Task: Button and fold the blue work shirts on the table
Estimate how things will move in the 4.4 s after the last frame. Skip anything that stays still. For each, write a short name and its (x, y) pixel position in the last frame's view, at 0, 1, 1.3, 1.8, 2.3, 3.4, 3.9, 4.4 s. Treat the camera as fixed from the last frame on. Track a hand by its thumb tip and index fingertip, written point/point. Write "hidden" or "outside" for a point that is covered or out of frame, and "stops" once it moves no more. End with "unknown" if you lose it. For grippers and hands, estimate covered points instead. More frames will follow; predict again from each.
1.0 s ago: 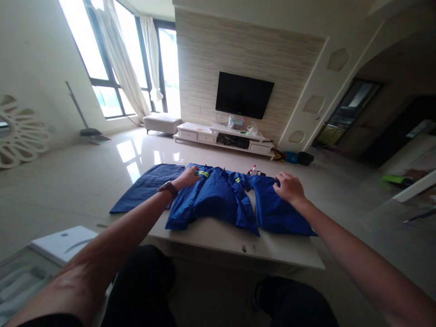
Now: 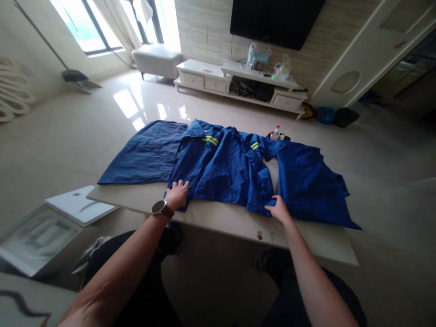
left hand: (183, 204)/(191, 186) (216, 178)/(215, 180) (214, 202)/(222, 193) (185, 160)/(188, 165) unknown
right hand: (267, 206)/(272, 198) (277, 190)/(287, 183) (263, 188)/(269, 184) (293, 183)/(299, 178) (361, 203)/(373, 198) (244, 202)/(242, 202) (239, 200)/(238, 199) (235, 201)/(233, 200)

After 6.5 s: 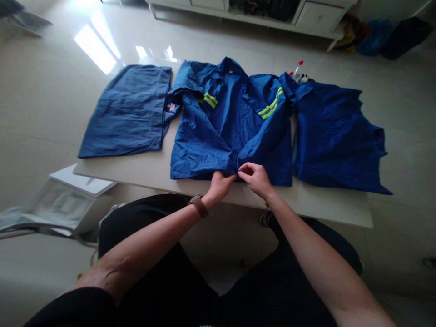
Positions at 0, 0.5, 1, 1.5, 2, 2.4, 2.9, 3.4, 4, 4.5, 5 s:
left hand: (241, 173)/(236, 171) (236, 182)/(234, 184) (244, 198)/(243, 205) (229, 168)/(233, 164) (224, 176)/(229, 174) (219, 167)/(226, 159) (235, 165)/(240, 161) (245, 176)/(242, 178) (245, 174)/(242, 178) (235, 166)/(235, 171) (243, 173)/(240, 175)
right hand: (238, 172)/(238, 173) (246, 168)/(238, 161) (251, 175)/(241, 173) (255, 174)/(250, 174) (252, 170)/(246, 169) (250, 170)/(244, 169) (248, 173)/(240, 173) (244, 173)/(240, 175) (246, 172)/(246, 178) (251, 172)/(248, 177) (248, 170)/(246, 172)

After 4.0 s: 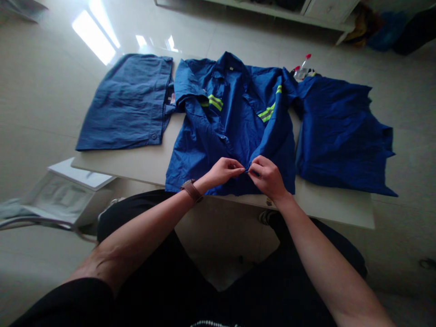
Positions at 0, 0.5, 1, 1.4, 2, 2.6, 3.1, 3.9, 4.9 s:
blue work shirt with yellow reflective stripes: (234, 127) (234, 126) (234, 127) (233, 129) (231, 131) (231, 133) (231, 133) (233, 139) (233, 138)
left hand: (247, 172)/(244, 175) (237, 163)/(237, 168) (245, 170)/(242, 172) (250, 179)/(245, 176) (246, 178)/(239, 173) (233, 165)/(235, 162) (227, 165)/(234, 165) (235, 179)/(239, 177) (244, 179)/(241, 181)
right hand: (248, 170)/(248, 176) (254, 170)/(250, 174) (250, 168)/(248, 169) (256, 171)/(253, 165) (270, 164)/(263, 152) (253, 172)/(249, 172) (251, 173)/(242, 166) (250, 176)/(245, 176) (251, 176)/(236, 169)

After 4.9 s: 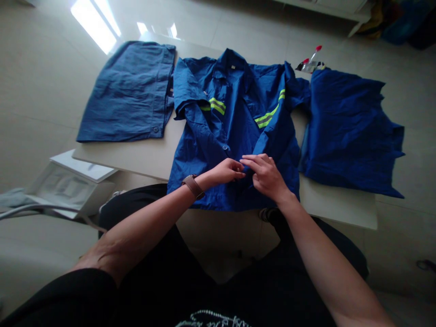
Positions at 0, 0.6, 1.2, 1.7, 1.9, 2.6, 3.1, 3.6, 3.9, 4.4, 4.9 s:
left hand: (247, 176)/(244, 177) (235, 176)/(240, 172) (237, 174)/(243, 174) (243, 175)/(244, 172) (245, 174)/(245, 173) (246, 171)/(242, 168) (245, 168)/(239, 163) (246, 168)/(238, 162) (246, 168)/(237, 162) (238, 176)/(242, 174) (241, 172)/(245, 172)
right hand: (254, 173)/(239, 165) (248, 176)/(243, 174) (248, 170)/(247, 173) (247, 172)/(246, 172) (249, 172)/(246, 174) (247, 172)/(245, 174) (247, 171)/(247, 172) (249, 170)/(249, 171) (248, 170)/(247, 173) (253, 171)/(253, 174) (250, 171)/(250, 174)

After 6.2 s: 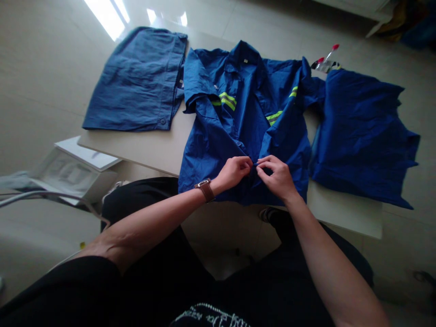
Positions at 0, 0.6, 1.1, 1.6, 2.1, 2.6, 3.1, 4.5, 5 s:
blue work shirt with yellow reflective stripes: (247, 127) (247, 127) (247, 127) (247, 127) (245, 134) (245, 139) (243, 138) stops
left hand: (249, 171)/(252, 171) (258, 167)/(251, 168) (256, 167)/(249, 163) (258, 174)/(253, 161) (251, 191)/(250, 181) (258, 169)/(254, 171) (258, 150)/(252, 149) (258, 174)/(265, 142) (253, 167)/(255, 146)
right hand: (257, 168)/(256, 172) (255, 170)/(255, 172) (256, 168)/(257, 172) (260, 164)/(263, 170) (267, 167)/(269, 164) (263, 163)/(270, 156) (254, 176)/(260, 168) (262, 172)/(252, 169) (267, 176)/(264, 178)

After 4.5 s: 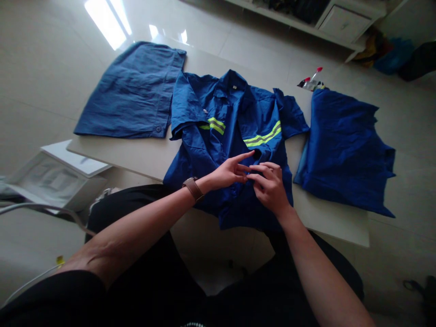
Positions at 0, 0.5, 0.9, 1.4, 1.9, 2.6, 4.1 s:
left hand: (250, 183)/(257, 152) (246, 176)/(248, 155) (244, 176)/(250, 156) (219, 177)/(222, 174) (235, 173)/(238, 175) (237, 179)/(241, 179) (244, 177)/(242, 171)
right hand: (255, 181)/(244, 178) (259, 185)/(256, 187) (253, 176)/(250, 174) (256, 172)/(254, 174) (252, 175)/(248, 170) (247, 179)/(246, 171) (247, 176)/(245, 179)

